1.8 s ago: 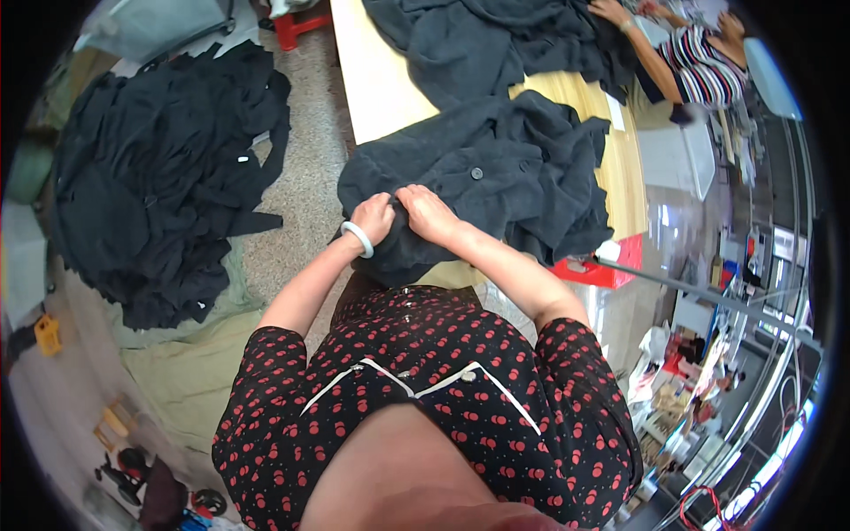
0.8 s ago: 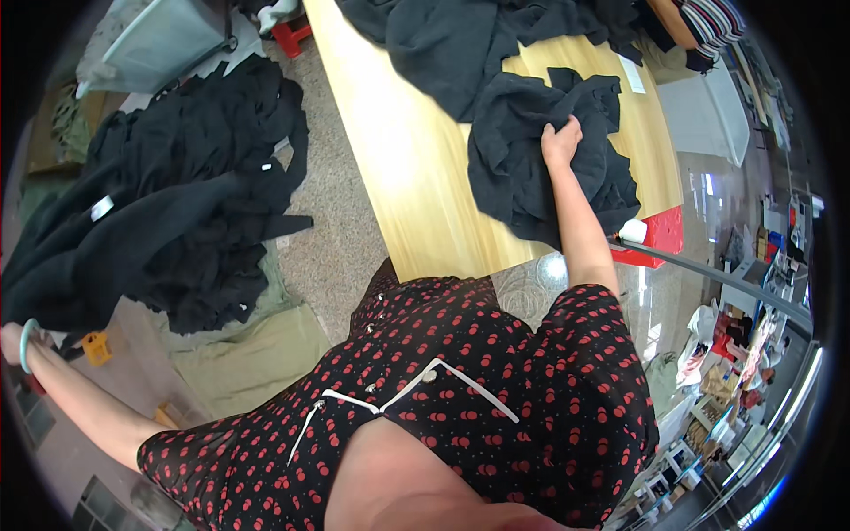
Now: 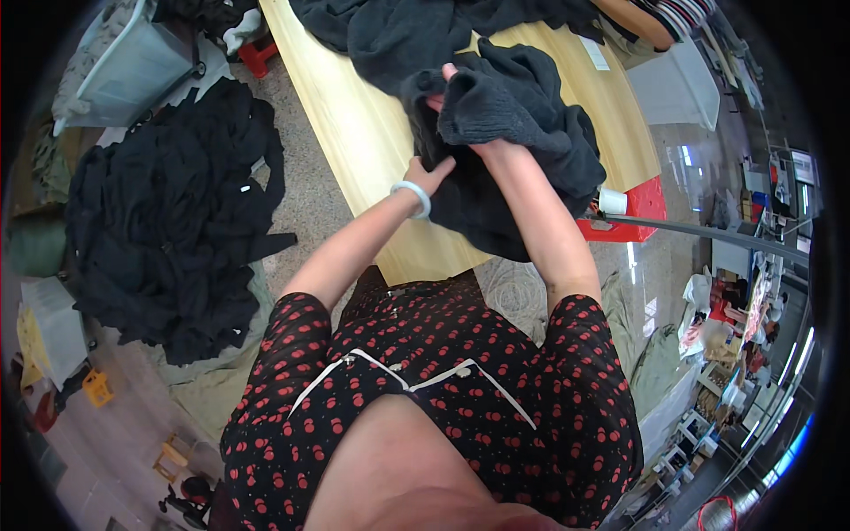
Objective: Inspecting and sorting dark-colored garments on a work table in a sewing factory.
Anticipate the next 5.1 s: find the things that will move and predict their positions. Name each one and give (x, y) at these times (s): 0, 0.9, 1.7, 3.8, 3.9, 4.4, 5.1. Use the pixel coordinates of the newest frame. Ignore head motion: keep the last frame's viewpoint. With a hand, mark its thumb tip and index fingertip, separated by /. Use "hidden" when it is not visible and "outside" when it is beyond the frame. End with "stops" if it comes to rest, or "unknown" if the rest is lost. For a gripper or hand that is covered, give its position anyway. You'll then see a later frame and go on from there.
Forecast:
dark gray buttoned cardigan: (502, 119) (480, 142) (407, 144) (483, 109) (429, 145) (394, 160) (389, 153)
left hand: (442, 162)/(415, 163) (427, 223)/(415, 226) (312, 126)/(318, 119) unknown
right hand: (442, 71)/(432, 83) (536, 107)/(547, 102) (429, 100)/(433, 72) outside (529, 63)/(525, 50) (321, 177)/(310, 162) (381, 206)/(378, 188)

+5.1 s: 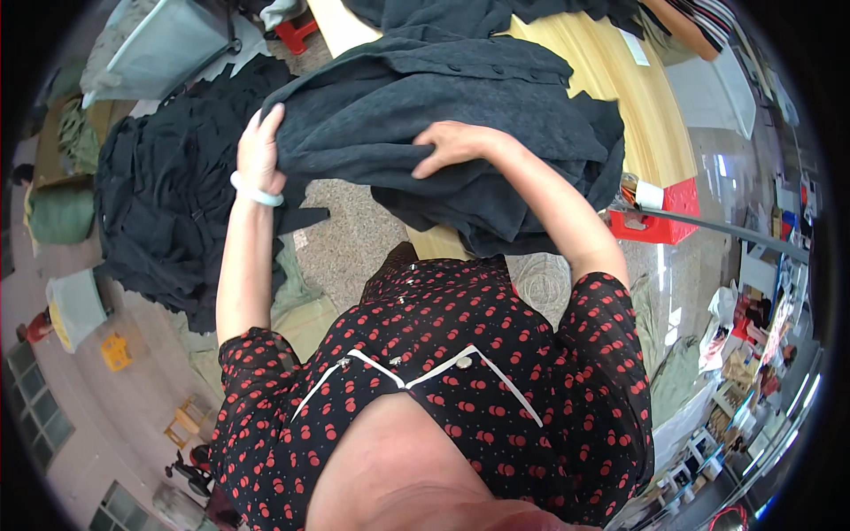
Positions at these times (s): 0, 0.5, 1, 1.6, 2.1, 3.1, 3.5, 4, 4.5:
dark gray buttoned cardigan: (438, 117) (461, 128) (484, 145) (480, 159) (489, 164) (458, 172) (462, 171) (465, 139) (468, 134)
left hand: (278, 107)/(287, 101) (273, 149)/(265, 149) (513, 77)/(511, 71) (532, 81)/(535, 78) (537, 84)/(545, 74) (482, 163)/(469, 146) (486, 148)/(476, 137) (490, 119)/(479, 114) (490, 124)/(480, 119)
right hand: (423, 175)/(421, 159) (535, 191)/(541, 179) (537, 210)/(540, 193) (524, 216)/(537, 189) (562, 142)/(563, 123) (527, 210)/(517, 186) (524, 212)/(518, 199) (501, 151)/(493, 141) (505, 141)/(504, 125)

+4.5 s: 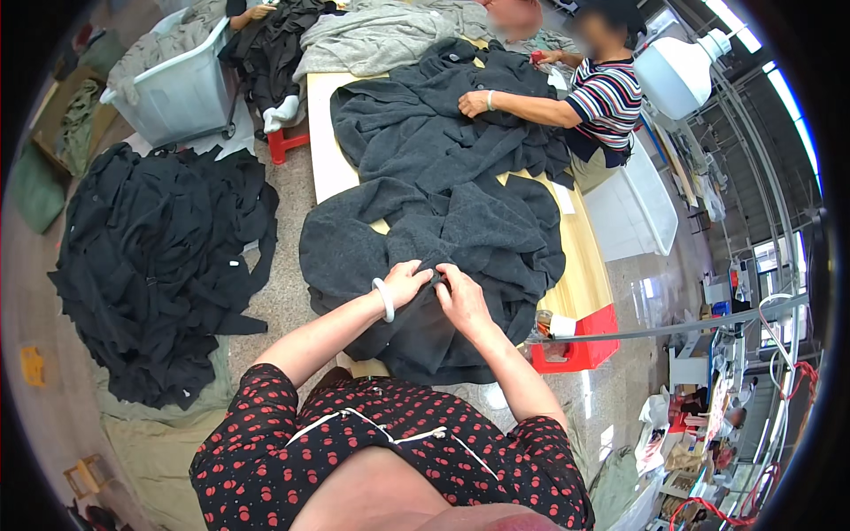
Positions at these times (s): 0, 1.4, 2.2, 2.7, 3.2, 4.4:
dark gray buttoned cardigan: (412, 279) (410, 289) (418, 287) (436, 294) (416, 316) (412, 303)
left hand: (430, 273)/(422, 267) (430, 295)/(429, 282) (364, 299)/(346, 259) (393, 269)/(392, 250) (338, 318)/(334, 308) (448, 310)/(436, 303)
right hand: (441, 287)/(441, 274) (447, 289)/(439, 282) (598, 298)/(579, 259) (617, 330)/(600, 289) (530, 293)/(532, 290) (445, 320)/(454, 313)

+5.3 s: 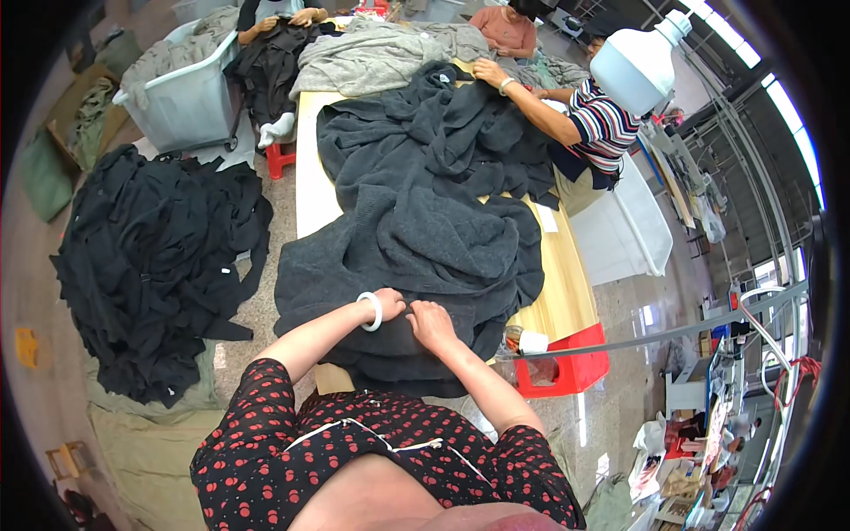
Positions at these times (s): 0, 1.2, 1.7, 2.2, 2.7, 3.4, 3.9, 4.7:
dark gray buttoned cardigan: (392, 312) (390, 316) (382, 317) (364, 313) (364, 316) (365, 318) (367, 317) (366, 325)
left hand: (403, 306)/(400, 307) (401, 311)/(395, 310) (384, 300)/(378, 303) (363, 302)/(356, 307) (358, 313)/(354, 316) (359, 322)/(353, 315) (354, 321)/(352, 318) (324, 308)/(324, 313)
right hand: (410, 316)/(417, 312) (417, 319)/(415, 310) (422, 311)/(424, 303) (366, 325)/(371, 312) (364, 323)/(362, 319) (363, 322)/(372, 322) (367, 323)/(370, 323) (376, 311)/(376, 306)

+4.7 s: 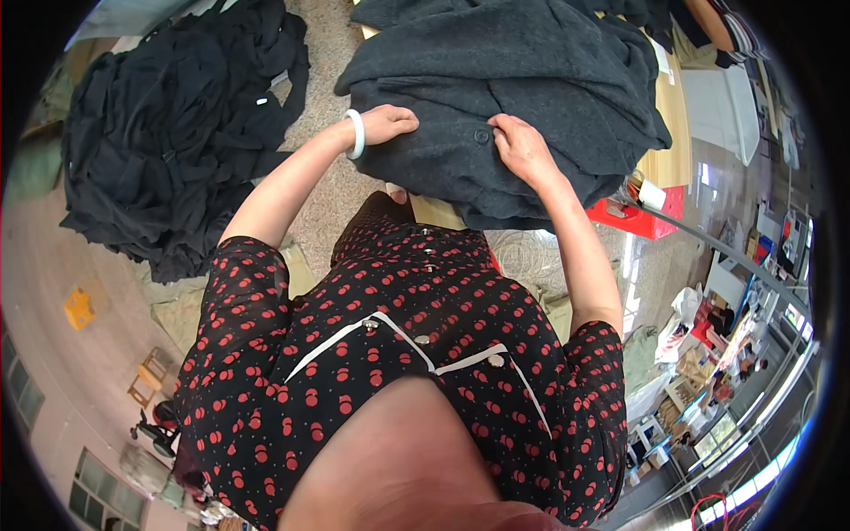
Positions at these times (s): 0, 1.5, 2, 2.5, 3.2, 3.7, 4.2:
dark gray buttoned cardigan: (478, 146) (479, 152) (487, 142) (484, 145) (480, 150) (96, 182) (71, 172)
dark gray buttoned cardigan: (498, 60) (498, 60) (498, 60) (498, 60) (498, 60) (498, 60) (527, 60)
left hand: (419, 126)/(417, 130) (413, 138)/(407, 145) (410, 155)/(401, 144) (402, 149)/(405, 137) (383, 195)/(402, 135) unknown
right hand: (495, 131)/(493, 124) (426, 153)/(425, 147) (428, 155)/(428, 153) (434, 150)/(431, 147) (581, 113)/(571, 69) (626, 98)/(641, 102) (637, 111)/(625, 110)

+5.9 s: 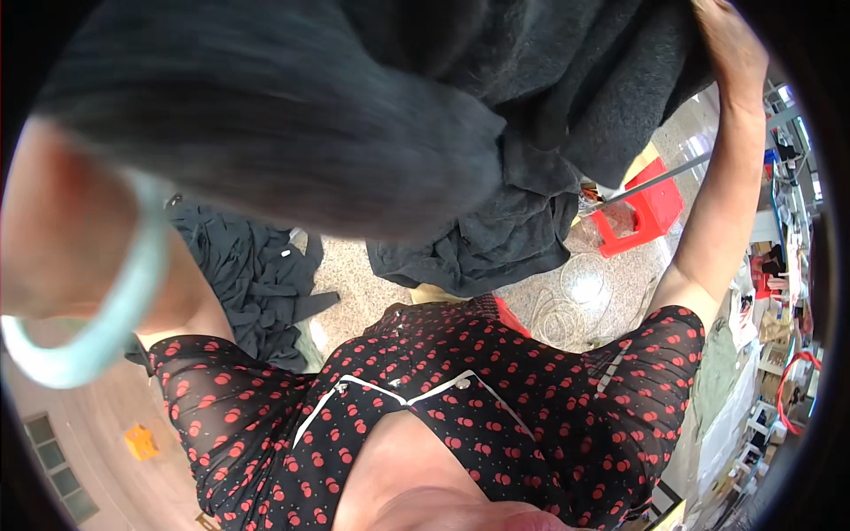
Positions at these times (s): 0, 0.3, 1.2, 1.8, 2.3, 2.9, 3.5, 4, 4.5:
dark gray buttoned cardigan: (438, 100) (489, 104) (495, 162) (489, 182) (502, 182) (487, 194) (488, 184) (504, 187) (503, 198)

